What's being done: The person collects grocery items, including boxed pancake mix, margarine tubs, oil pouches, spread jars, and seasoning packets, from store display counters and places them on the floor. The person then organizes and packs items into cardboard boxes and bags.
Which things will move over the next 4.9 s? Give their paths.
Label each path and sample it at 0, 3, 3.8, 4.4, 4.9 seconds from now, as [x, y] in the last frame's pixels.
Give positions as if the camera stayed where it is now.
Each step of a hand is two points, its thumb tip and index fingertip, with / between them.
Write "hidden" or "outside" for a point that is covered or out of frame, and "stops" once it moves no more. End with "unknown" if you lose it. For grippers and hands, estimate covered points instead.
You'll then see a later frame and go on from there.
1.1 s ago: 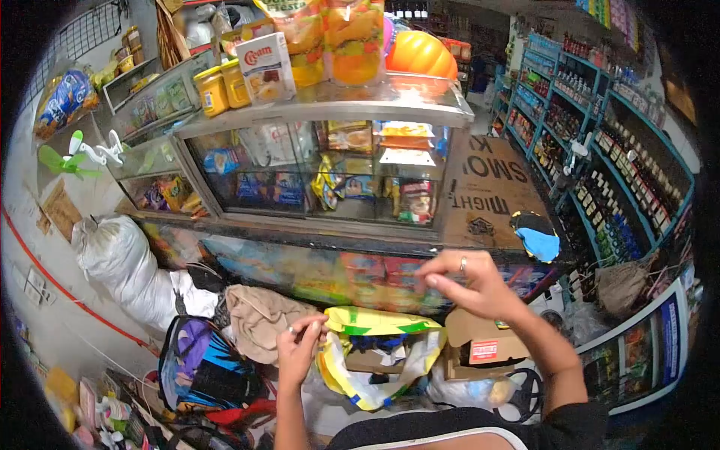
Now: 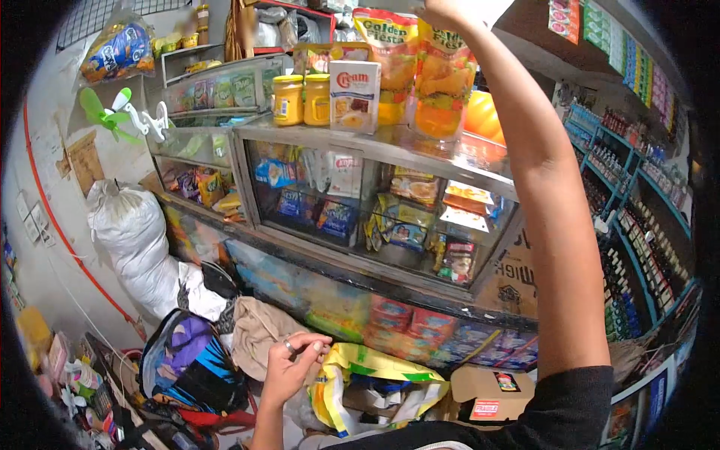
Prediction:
yellow cooking oil pouches: [419, 70] hidden [550, 335] [490, 365] [432, 363]
white Cream mix box: [353, 97] [353, 97] [356, 94] [427, 161] [484, 266]

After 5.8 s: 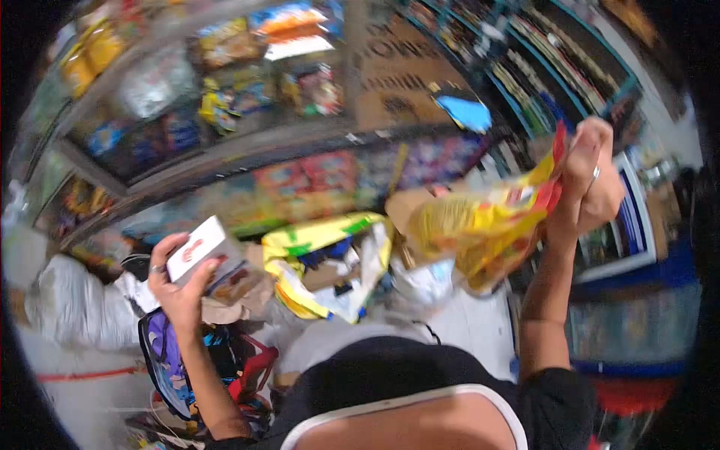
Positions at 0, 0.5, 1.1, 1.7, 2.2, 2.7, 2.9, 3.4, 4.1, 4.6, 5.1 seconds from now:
yellow cooking oil pouches: [484, 228] [543, 271] [574, 276] [616, 239] [615, 225] [590, 190] [577, 140] [529, 90] [467, 45] [423, 20] [375, 25]
white Cream mix box: [216, 263] [231, 251] [288, 244] [502, 179] [540, 149] [500, 88] [484, 80] [458, 64] [418, 53] [387, 39] [367, 29]
left hand: [210, 261]/[182, 236] [231, 241]/[213, 223] [317, 221]/[296, 194] [559, 158]/[541, 137] [576, 138]/[565, 124] [524, 72]/[516, 65] [503, 63]/[495, 57] [475, 50]/[470, 41] [423, 43]/[414, 41] [388, 34]/[380, 34] [368, 29]/[363, 32]
right hand: [579, 128]/[567, 163] [627, 215]/[617, 230] [645, 224]/[639, 230] [653, 204]/[649, 211] [654, 185]/[651, 190] [623, 156]/[627, 156] [601, 101]/[597, 107] [540, 49]/[541, 53] [469, 9]/[474, 13] outside [370, 2]/[373, 3]

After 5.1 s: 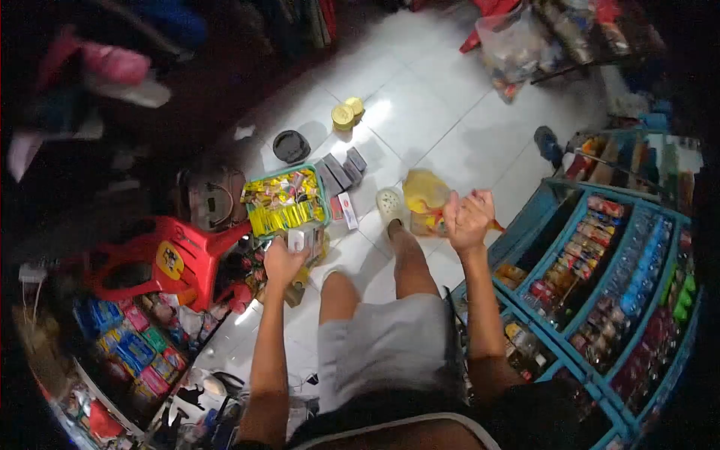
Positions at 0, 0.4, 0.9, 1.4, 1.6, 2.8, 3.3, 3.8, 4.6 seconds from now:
yellow cooking oil pouches: [430, 202] [393, 151] [372, 148] [374, 151] [376, 151] [378, 150] [378, 150] [378, 150] hidden
white Cream mix box: [304, 242] [335, 142] [337, 148] [336, 145] [332, 144] [306, 158] hidden hidden hidden
left hand: [307, 246]/[288, 236] [333, 150]/[325, 141] [331, 144]/[329, 141] [332, 147]/[330, 140] [325, 155]/[322, 151] [261, 228]/[261, 222] [266, 364]/[258, 349] outside outside
right hand: [452, 193]/[456, 208] [391, 134]/[398, 138] [371, 136]/[375, 138] [377, 147]/[377, 143] [379, 140]/[376, 136] [443, 122]/[437, 119] [354, 290]/[336, 279] [324, 446]/[320, 440] outside

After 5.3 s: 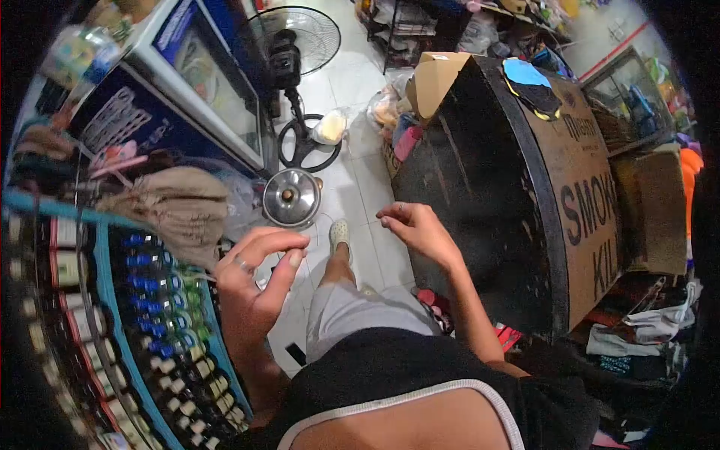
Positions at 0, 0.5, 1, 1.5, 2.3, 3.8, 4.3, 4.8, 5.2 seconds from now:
small clear bag of pale yellow packs: [330, 127] [330, 127] [335, 123] [335, 136] [381, 107] [405, 62] [405, 62] [405, 62] hidden
large cardboard box with cartoon and fragile stickers: [436, 81] [436, 81] [436, 81] [436, 81] [436, 81] [436, 81] [462, 78] [455, 95] [458, 97]
left hand: [293, 249]/[300, 235] [347, 90]/[347, 92] [341, 122]/[333, 120] [335, 126]/[328, 126] [377, 109]/[369, 107] [380, 70]/[383, 72] [394, 40]/[395, 42] [409, 40]/[409, 43] [428, 46]/[425, 49]
right hand: [387, 219]/[385, 214] [389, 95]/[388, 99] [385, 108]/[377, 110] [382, 112]/[375, 111] [381, 112]/[377, 114] [399, 27]/[395, 30] [468, 43]/[478, 49] [464, 66]/[472, 73] [415, 32]/[415, 36]

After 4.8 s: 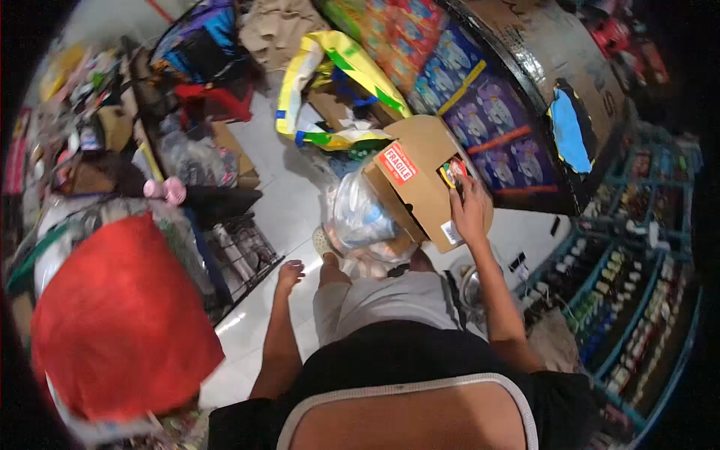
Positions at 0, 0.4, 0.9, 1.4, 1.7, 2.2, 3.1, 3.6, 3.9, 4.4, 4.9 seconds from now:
yellow tote bag with blue handles: [338, 92] [338, 92] [338, 92] [338, 92] [338, 87] [335, 78] [328, 77] [326, 87] [325, 84] [323, 92] [323, 92]
smaller cardboard box with cartoon and fragile stickers: [332, 109] [332, 109] [332, 109] [332, 109] [332, 109] [340, 95] [334, 100] [330, 92] [329, 101] [322, 111] [327, 102]
left hand: [302, 266]/[301, 262] [295, 235]/[298, 236] [307, 180]/[308, 174] [325, 96]/[328, 95] [337, 67]/[338, 64] [333, 55]/[338, 48] [346, 56]/[351, 52] [323, 66]/[329, 62] [322, 54]/[328, 47] [312, 91]/[321, 87] [322, 109]/[323, 110]
right hand: [455, 194]/[460, 178] [389, 280]/[390, 275] [381, 248]/[379, 243] [344, 113]/[348, 109] [370, 81]/[375, 84] [371, 90]/[381, 77] [330, 116]/[332, 106] [349, 102]/[352, 102] [336, 117]/[338, 116] [325, 120]/[335, 110] [361, 68]/[376, 45]

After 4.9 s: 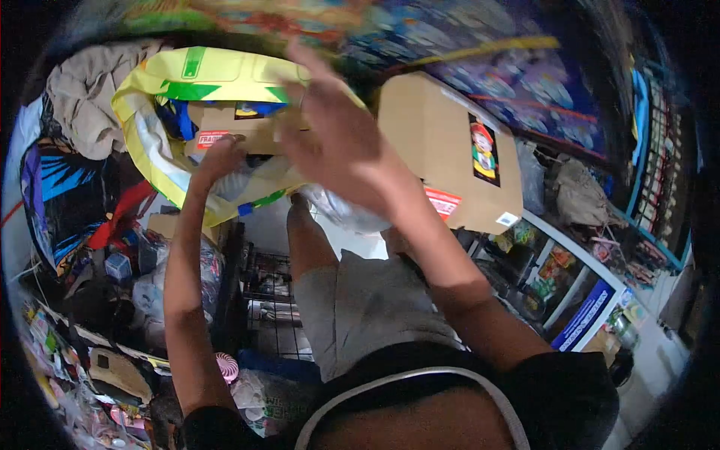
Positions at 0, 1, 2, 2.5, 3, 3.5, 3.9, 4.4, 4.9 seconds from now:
small clear bag of pale yellow packs: hidden hidden hidden hidden hidden hidden [444, 183] [444, 183] [423, 207]
large cardboard box with cartoon and fragile stickers: [452, 152] [429, 171] [242, 183] [268, 113] [290, 97] [271, 99] [264, 103] [264, 103] hidden
yellow tote bag with blue handles: [219, 129] [219, 129] [219, 129] [219, 129] [219, 129] [216, 129] [276, 143] [429, 185] hidden
smaller cardboard box with cartoon and fragile stickers: [238, 128] [283, 128] hidden hidden hidden hidden hidden hidden hidden
left hand: [245, 148]/[243, 143] [362, 154]/[357, 154] [170, 213]/[184, 208] [185, 135]/[197, 138] [207, 100]/[213, 109] [204, 157]/[205, 153] [236, 150]/[233, 144] [444, 186]/[456, 161] [420, 170]/[425, 152]
right hand: [300, 133]/[289, 65] [493, 164]/[474, 160] [318, 110]/[304, 113] [339, 100]/[325, 105] [333, 93]/[321, 98] [327, 111]/[324, 109] [351, 141]/[340, 133] [418, 228]/[414, 228] [384, 222]/[393, 234]

